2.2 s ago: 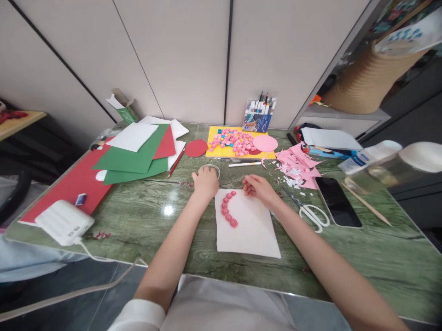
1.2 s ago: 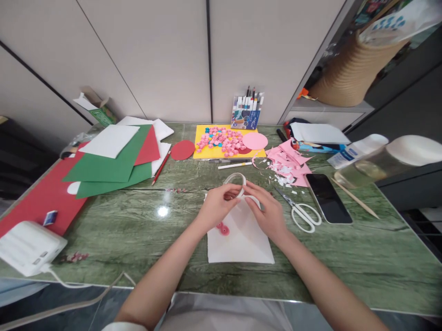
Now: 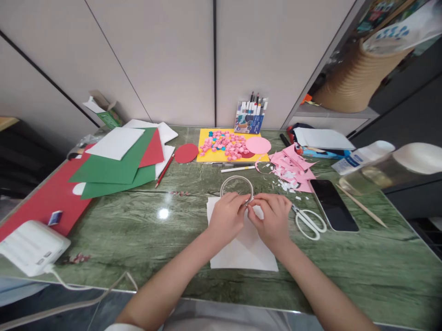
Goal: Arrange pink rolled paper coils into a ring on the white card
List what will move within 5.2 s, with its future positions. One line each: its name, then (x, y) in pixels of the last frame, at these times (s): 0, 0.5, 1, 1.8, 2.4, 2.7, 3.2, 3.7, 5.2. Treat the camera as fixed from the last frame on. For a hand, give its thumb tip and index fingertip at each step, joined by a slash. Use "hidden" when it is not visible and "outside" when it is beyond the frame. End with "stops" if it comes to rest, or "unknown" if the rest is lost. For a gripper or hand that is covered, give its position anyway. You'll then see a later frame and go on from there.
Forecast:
white tape roll: (237, 190) (227, 182) (197, 177) stops
small piece of double-sided tape: hidden (275, 186) (253, 197) (248, 199) stops
left hand: (243, 205)/(251, 198) (231, 196)/(238, 188) (242, 198)/(244, 194) (247, 202)/(247, 204) (247, 204)/(247, 206) (247, 203)/(247, 204) (244, 201)/(246, 200) (241, 200)/(240, 198) (244, 203)/(245, 205)
right hand: (252, 205)/(253, 207) (277, 189)/(276, 190) (262, 201)/(257, 197) (255, 206)/(249, 202) (256, 205)/(251, 203) (255, 205)/(251, 202) (255, 205)/(249, 200) (256, 205)/(251, 202) (255, 207)/(249, 204)

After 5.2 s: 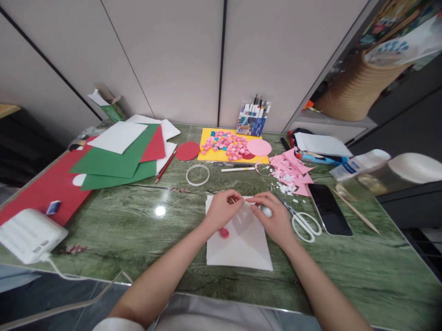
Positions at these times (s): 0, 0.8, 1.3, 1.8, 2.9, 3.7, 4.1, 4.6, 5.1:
pink rolled paper coil: hidden hidden hidden hidden hidden (243, 196) (239, 204) stops
left hand: (243, 202)/(244, 204) (243, 204)/(245, 207) (242, 202)/(247, 202) (220, 158)/(224, 153) (222, 158)/(219, 153) (240, 197)/(242, 194) (238, 205)/(239, 200) (239, 208)/(238, 203) (239, 209)/(238, 203)
right hand: (253, 206)/(248, 203) (252, 204)/(255, 188) (295, 187)/(307, 169) (288, 188)/(296, 171) (278, 191)/(282, 174) (263, 208)/(254, 194) (254, 214)/(238, 210) stops

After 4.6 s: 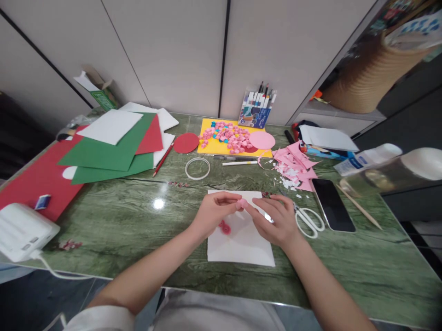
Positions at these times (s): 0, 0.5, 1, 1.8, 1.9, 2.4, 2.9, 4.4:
pink rolled paper coil: (241, 203) (242, 203) (241, 203) (240, 204) (241, 205) (239, 208) (239, 207) (246, 213)
left hand: (243, 204)/(242, 199) (243, 205)/(242, 200) (243, 205)/(241, 199) (243, 204)/(241, 200) (242, 204)/(240, 201) (243, 205)/(238, 202) (241, 203)/(237, 201) (244, 206)/(242, 215)
right hand: (256, 210)/(240, 206) (256, 210)/(244, 205) (256, 211)/(243, 207) (255, 211)/(242, 204) (254, 213)/(241, 207) (253, 215)/(240, 214) (252, 217)/(240, 214) (251, 214)/(248, 213)

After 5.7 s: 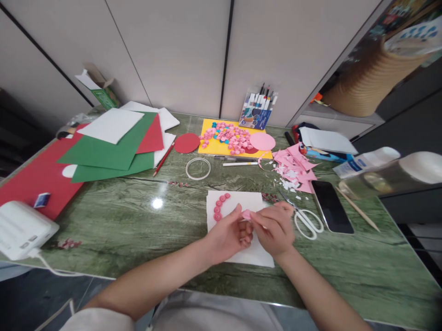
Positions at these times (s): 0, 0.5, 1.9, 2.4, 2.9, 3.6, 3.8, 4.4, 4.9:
pink rolled paper coil: (246, 215) (245, 207) (244, 208) (237, 195) (234, 194) (235, 194) (237, 196) (236, 213) (232, 195)
left hand: (240, 202)/(249, 223) (245, 207)/(242, 202) (235, 209)/(239, 203) (216, 209)/(227, 197) (216, 209)/(226, 197) (217, 208)/(227, 198) (224, 202)/(228, 197) (235, 213)/(235, 211) (232, 196)/(232, 198)
right hand: (252, 215)/(251, 217) (250, 207)/(249, 209) (253, 208)/(253, 212) (240, 196)/(244, 201) (235, 194)/(242, 199) (238, 194)/(241, 198) (243, 198)/(242, 199) (245, 212)/(244, 214) (243, 200)/(243, 204)

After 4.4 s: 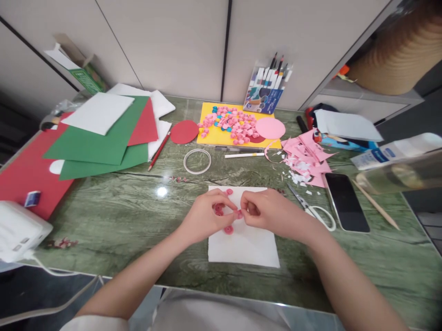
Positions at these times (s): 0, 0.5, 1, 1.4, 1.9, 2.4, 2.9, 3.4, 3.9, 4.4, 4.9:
pink rolled paper coil: (239, 214) (234, 196) (245, 202) (243, 192) (237, 190) stops
left hand: (238, 215)/(238, 213) (235, 197)/(235, 199) (234, 205)/(242, 204) (222, 204)/(231, 195) (222, 207)/(231, 198) (222, 207)/(230, 198) (223, 206)/(231, 198) (225, 206)/(236, 189) (223, 204)/(236, 191) (229, 203)/(238, 189) (232, 205)/(238, 191)
right hand: (249, 214)/(248, 216) (247, 201)/(248, 206) (251, 206)/(253, 210) (246, 192)/(251, 197) (241, 189)/(244, 194) (241, 190)/(243, 194) (240, 189)/(242, 194) (240, 189)/(242, 194) (240, 189)/(242, 195) (269, 186)/(268, 192) (279, 188)/(278, 192)

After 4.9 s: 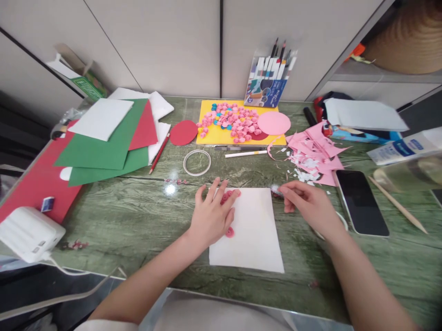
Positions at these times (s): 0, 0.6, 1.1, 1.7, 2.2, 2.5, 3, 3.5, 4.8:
white tape roll: (197, 163) (197, 163) (197, 163) (197, 163) (196, 161) (224, 171) (234, 184) stops
left hand: (232, 208)/(238, 192) (232, 207)/(238, 192) (235, 212)/(237, 193) (237, 210)/(238, 193) (199, 174)/(203, 171) (222, 185)/(225, 180) (242, 204)/(245, 195) (244, 208)/(250, 200) (243, 208)/(247, 198)
right hand: (281, 190)/(281, 194) (287, 190)/(285, 194) (288, 188)/(287, 190) (285, 188)/(284, 192) (281, 192)/(280, 194) (272, 197)/(265, 183) (259, 212)/(246, 199) (264, 212)/(257, 202) (262, 213)/(253, 201)

